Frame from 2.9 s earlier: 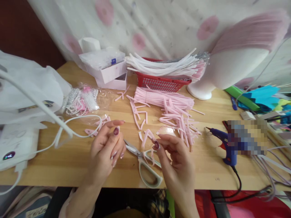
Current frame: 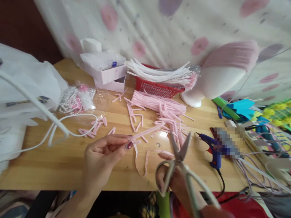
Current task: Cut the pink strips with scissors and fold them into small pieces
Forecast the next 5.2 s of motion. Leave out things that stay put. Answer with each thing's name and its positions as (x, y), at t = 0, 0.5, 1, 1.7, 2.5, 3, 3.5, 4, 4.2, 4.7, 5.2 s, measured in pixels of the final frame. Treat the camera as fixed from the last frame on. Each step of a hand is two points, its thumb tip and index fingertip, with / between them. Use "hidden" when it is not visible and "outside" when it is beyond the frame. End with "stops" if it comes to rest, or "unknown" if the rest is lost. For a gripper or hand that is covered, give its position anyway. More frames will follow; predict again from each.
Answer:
scissors with pale green handles: (180, 165) (159, 172) (159, 168) (165, 166) (173, 150) (174, 153) (174, 153) (174, 150) stops
thin pink ribbon: (145, 167) (145, 167) (145, 167) (145, 167) (145, 167) (145, 167) (145, 167) (145, 167) (145, 167) (138, 148) (139, 144)
pink pipe cleaner: (145, 132) (162, 152) (161, 149) (129, 141) hidden hidden hidden hidden hidden hidden hidden
pink pipe cleaner: (131, 120) (131, 120) (131, 120) (131, 120) hidden hidden hidden (132, 114) (127, 114) (123, 122) (135, 128)
left hand: (130, 143)/(126, 143) (144, 155)/(144, 155) (144, 154)/(144, 154) (123, 142)/(121, 141) (130, 125)/(138, 127) (148, 122)/(147, 125) (146, 121)/(145, 124) (133, 123)/(128, 128) (127, 127)/(125, 133) (119, 140)/(116, 139) (116, 135)/(117, 132)
right hand: outside/(163, 158) outside/(143, 155) (149, 182)/(146, 157) (156, 169)/(155, 163) (178, 154)/(174, 146) (180, 157)/(176, 150) (180, 158)/(174, 149) (179, 155)/(176, 150) (177, 156)/(174, 152) (136, 154)/(139, 153) (141, 150)/(142, 152)

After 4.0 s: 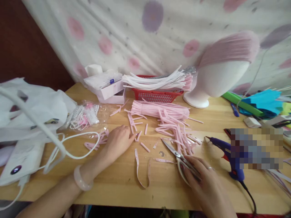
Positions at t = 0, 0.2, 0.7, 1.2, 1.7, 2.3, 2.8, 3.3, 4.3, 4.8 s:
thin pink ribbon: (147, 183) (147, 183) (138, 157) (142, 156) (135, 163) (138, 159) (136, 165) (138, 163) (137, 162) (135, 162)
pink pipe cleaner: (131, 124) (126, 125) (120, 133) (128, 138) (143, 175) (132, 165) (133, 153) (131, 155) (132, 159) (133, 161)
left hand: (133, 133)/(130, 138) (127, 137)/(126, 143) (119, 151)/(116, 150) (114, 147)/(115, 143) (132, 166)/(135, 154) (135, 161)/(132, 166) (132, 151)/(130, 143) (129, 152)/(130, 150) (138, 155)/(130, 153) (133, 152)/(127, 149)
right hand: (186, 165)/(183, 159) (181, 166)/(178, 161) (138, 165)/(141, 164) (143, 161)/(144, 162) (135, 167)/(138, 171) (138, 168)/(138, 173) (140, 165)/(141, 191) (140, 167)/(139, 189) (137, 165)/(131, 166) (135, 174)/(133, 166)

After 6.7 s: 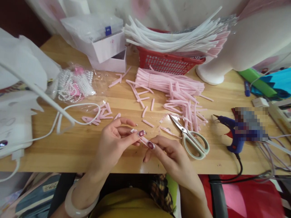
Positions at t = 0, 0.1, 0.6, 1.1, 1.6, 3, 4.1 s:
thin pink ribbon: (143, 139) (143, 138) (143, 135) (143, 135) (142, 135) (144, 135) (152, 132)
pink pipe cleaner: (145, 140) (145, 139) (148, 141) (151, 141) (151, 142) (147, 137) (161, 138)
left hand: (144, 133)/(134, 127) (143, 131)/(132, 126) (148, 132)/(140, 125) (152, 138)/(145, 125) (148, 136)/(146, 126) (144, 129)/(133, 124) (152, 142)/(160, 127)
right hand: (149, 143)/(144, 157) (149, 143)/(143, 155) (148, 146)/(141, 145) (150, 144)/(155, 148) (151, 146)/(155, 150) (149, 137)/(150, 148) (165, 135)/(157, 132)

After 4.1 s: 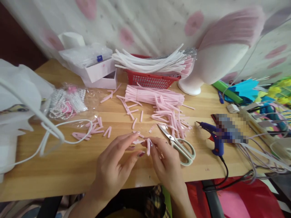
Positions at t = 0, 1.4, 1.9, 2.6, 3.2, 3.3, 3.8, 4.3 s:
scissors with pale green handles: (176, 144) (176, 144) (176, 144) (176, 144) (176, 144) (176, 144) (175, 143) (175, 170)
thin pink ribbon: (139, 142) hidden (139, 158) (139, 154) (140, 157) (143, 159) stops
pink pipe cleaner: (148, 147) (142, 144) (135, 142) (133, 140) (139, 152) (142, 152) (142, 136) (147, 124)
left hand: (138, 151)/(142, 136) (145, 154)/(141, 152) (140, 146)/(137, 138) (136, 144)/(133, 136) (136, 151)/(139, 154) (134, 149)/(137, 151) (130, 142)/(125, 141) (137, 135)/(132, 135)
right hand: (151, 144)/(144, 141) (147, 145)/(142, 142) (146, 151)/(135, 142) (141, 156)/(130, 145) (145, 156)/(136, 156) (155, 154)/(148, 151) (180, 150)/(179, 146) (166, 182)/(175, 172)

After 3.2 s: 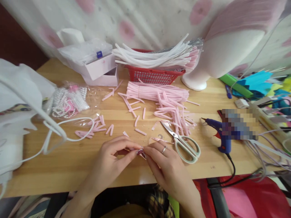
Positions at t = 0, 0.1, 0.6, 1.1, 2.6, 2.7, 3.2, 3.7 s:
scissors with pale green handles: (179, 141) (179, 141) (179, 141) (179, 169) (164, 167) (163, 168) (161, 166) (163, 160)
thin pink ribbon: (143, 156) (146, 158) (145, 162) stops
pink pipe cleaner: (141, 150) (145, 150) (145, 134) (150, 122) (168, 149) (170, 150) (170, 146) (152, 147)
left hand: (139, 149)/(142, 152) (137, 148)/(140, 149) (133, 141)/(127, 139) (139, 134)/(135, 133) (147, 151)/(146, 150) (149, 151)/(148, 150) (152, 152)/(150, 149) (148, 145)/(147, 145)
right hand: (148, 154)/(139, 154) (159, 153)/(151, 150) (185, 148)/(183, 143) (170, 181)/(179, 171) (150, 185)/(151, 154) (153, 183)/(151, 153) (153, 177)/(153, 154) (152, 164)/(163, 164)

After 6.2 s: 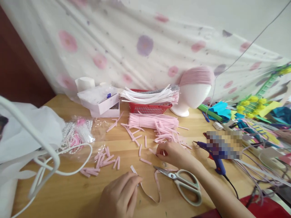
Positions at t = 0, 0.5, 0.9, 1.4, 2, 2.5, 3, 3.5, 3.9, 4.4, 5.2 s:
scissors with pale green handles: (178, 180) (178, 180) (178, 180) (178, 180) (181, 178) (179, 178) (177, 176) (184, 181) (183, 174) stops
thin pink ribbon: (158, 199) (158, 199) (158, 199) (158, 199) (158, 199) (158, 200) (155, 195) (149, 171) (158, 165) (163, 166) (162, 167)
pink pipe cleaner: (136, 127) (131, 126) (136, 145) (150, 187) (158, 204) (172, 184) (172, 179) (175, 162) (145, 177) (142, 180) (138, 183)
left hand: (131, 184)/(142, 182) (128, 184)/(140, 183) (124, 173)/(122, 156) (136, 189)/(146, 197) (142, 199)/outside (134, 177)/(139, 173) (132, 179)/(130, 184) (131, 181)/(129, 179) (133, 179)/(129, 175) (138, 177)/(136, 175) (139, 183)/(141, 175)
right hand: (160, 155)/(160, 159) (132, 127)/(134, 126) (142, 136)/(141, 139) (164, 179)/(157, 189) (188, 188)/(177, 177) (184, 174)/(178, 177) (176, 177)/(173, 176) (180, 166)/(175, 167) (162, 178)/(151, 181) (149, 179)/(140, 177) (145, 185)/(144, 194)

